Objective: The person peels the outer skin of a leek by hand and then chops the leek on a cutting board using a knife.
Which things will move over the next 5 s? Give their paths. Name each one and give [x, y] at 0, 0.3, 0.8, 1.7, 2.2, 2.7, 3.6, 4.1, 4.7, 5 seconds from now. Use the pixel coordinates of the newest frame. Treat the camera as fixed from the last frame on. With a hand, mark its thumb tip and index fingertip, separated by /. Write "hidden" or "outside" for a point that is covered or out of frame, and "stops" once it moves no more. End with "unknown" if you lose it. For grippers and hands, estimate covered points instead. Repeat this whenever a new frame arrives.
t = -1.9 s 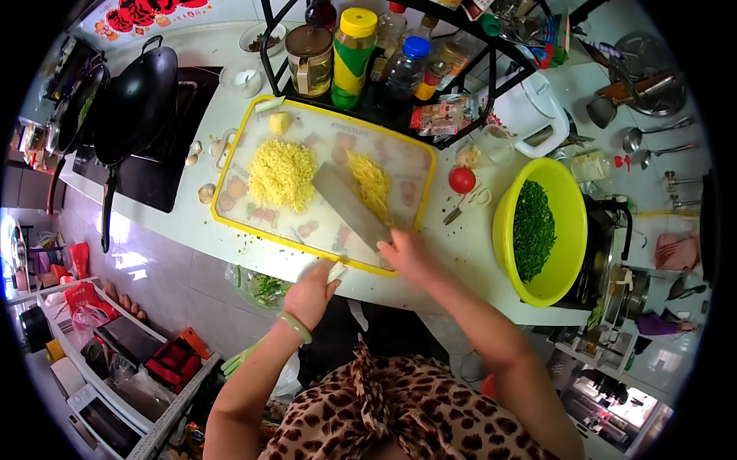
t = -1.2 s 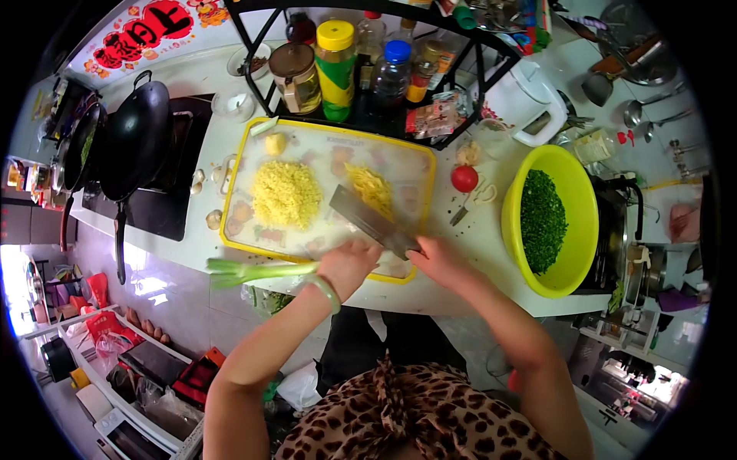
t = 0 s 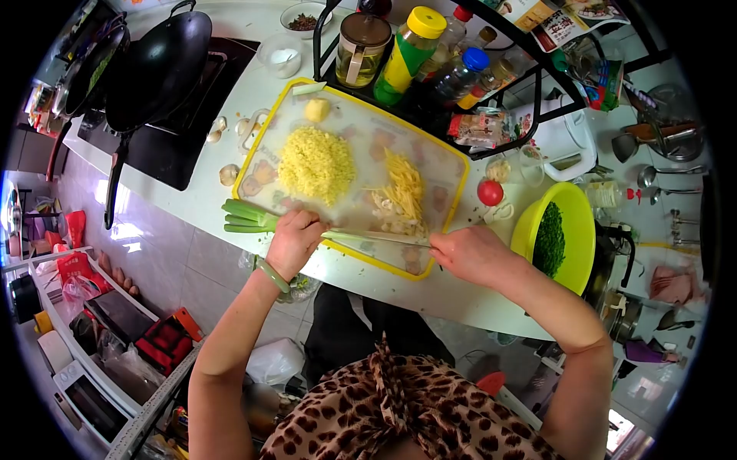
steel cleaver: [383, 238] [380, 238] [394, 245] [441, 267] [427, 267] [375, 249] [430, 269] [419, 232] [392, 236] [375, 217]
green and white leek: [304, 230] [303, 228] [314, 232] [323, 239] [319, 238] [312, 236] [319, 239] [317, 271] [318, 290] [320, 295]
left hand: [312, 217]/[314, 212] [310, 219]/[315, 210] [312, 222]/[319, 211] [312, 225]/[321, 213] [312, 227]/[321, 213] [312, 226]/[316, 212] [314, 228]/[320, 216] [327, 255]/[343, 236] [329, 264]/[341, 236] [333, 273]/[346, 245]
right hand: [430, 237]/[437, 233] [435, 236]/[434, 234] [450, 245]/[446, 243] [491, 269]/[487, 266] [479, 272]/[475, 271] [425, 248]/[424, 248] [475, 273]/[477, 268] [438, 263]/[446, 257] [416, 255]/[425, 254] [395, 242]/[404, 244]

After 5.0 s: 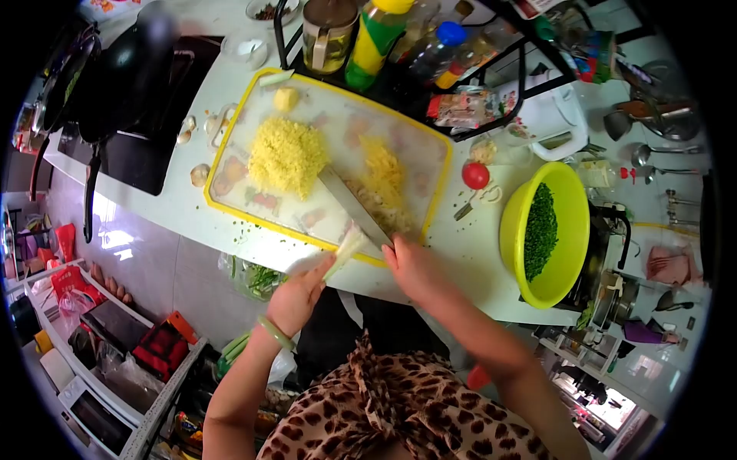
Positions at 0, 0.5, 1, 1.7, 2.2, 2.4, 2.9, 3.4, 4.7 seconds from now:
steel cleaver: [354, 207] [376, 225] [367, 211] [365, 209] [357, 203] [367, 210] [355, 208] [371, 226] [369, 228]
green and white leek: [299, 293] [306, 284] [304, 292] [305, 290] [307, 297] [307, 291] [308, 297] [309, 294] [315, 287]
left hand: [312, 269]/[323, 239] [319, 257]/[328, 225] [323, 260]/[332, 229] [328, 252]/[338, 222] [331, 265]/[341, 235] [332, 252]/[340, 220] [333, 258]/[343, 229] [334, 249]/[341, 218] [339, 244]/[340, 223]
right hand: [376, 233]/[386, 235] [402, 241]/[413, 242] [392, 230]/[402, 234] [390, 229]/[400, 231] [378, 228]/[388, 232] [393, 229]/[403, 233] [377, 229]/[388, 234] [398, 244]/[409, 245] [396, 244]/[408, 244]

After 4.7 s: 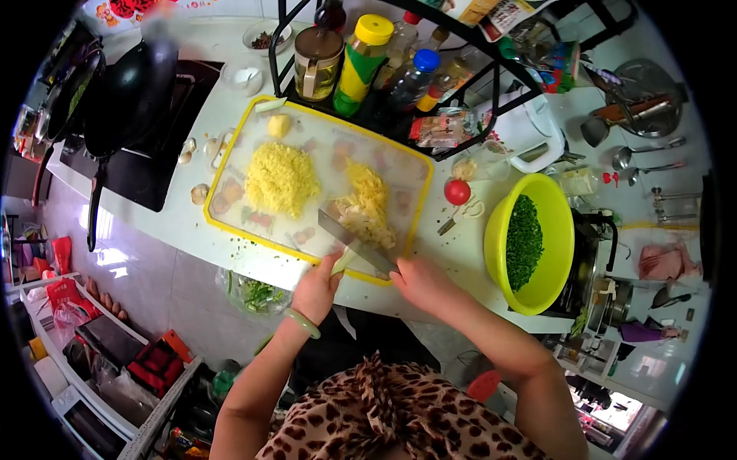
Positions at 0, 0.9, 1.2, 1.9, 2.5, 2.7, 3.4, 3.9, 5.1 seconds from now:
steel cleaver: [356, 243] [341, 215] [352, 241] [347, 243] [341, 244] [327, 227] [367, 218] [357, 252] [350, 243]
green and white leek: [306, 299] [309, 305] [309, 303] [309, 301] [307, 300] [305, 300] [301, 319] [321, 308] [319, 303]
left hand: [329, 259]/[329, 239] [333, 262]/[328, 245] [332, 254]/[327, 242] [331, 252]/[319, 245] [331, 253]/[315, 246] [332, 254]/[316, 247] [318, 279]/[315, 265] [342, 262]/[336, 271] [329, 264]/[321, 267]
right hand: [382, 257]/[393, 256] [359, 238]/[371, 242] [376, 252]/[389, 252] [373, 255]/[384, 256] [370, 258]/[381, 257] [352, 248]/[361, 248] [392, 242]/[400, 245] [389, 263]/[399, 261] [379, 257]/[391, 256]

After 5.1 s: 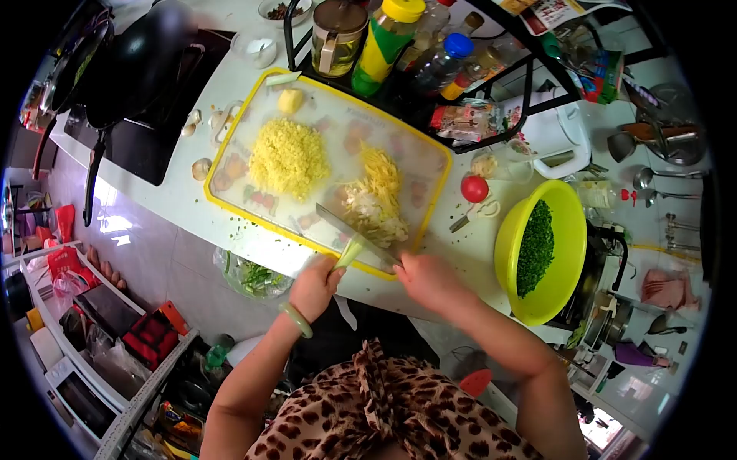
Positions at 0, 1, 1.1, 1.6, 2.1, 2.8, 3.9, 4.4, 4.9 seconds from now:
steel cleaver: [356, 235] [351, 229] [351, 241] [350, 226] [338, 207] [343, 220] [330, 225] [413, 179] [357, 227]
green and white leek: [317, 293] [313, 294] [311, 294] [313, 292] [313, 294] [315, 294] [313, 295] [236, 254] [249, 206]
left hand: [331, 253]/[322, 256] [334, 250]/[324, 257] [335, 249]/[324, 256] [335, 249]/[324, 257] [337, 247]/[324, 253] [338, 249]/[326, 254] [337, 249]/[324, 253] [279, 236]/[282, 221] [271, 214]/[287, 200]
right hand: [385, 252]/[397, 252] [381, 242]/[390, 242] [386, 254]/[396, 253] [380, 241]/[388, 242] [361, 229]/[372, 232] [370, 238]/[379, 239] [359, 240]/[367, 241] [423, 217]/[426, 215] [393, 254]/[401, 234]

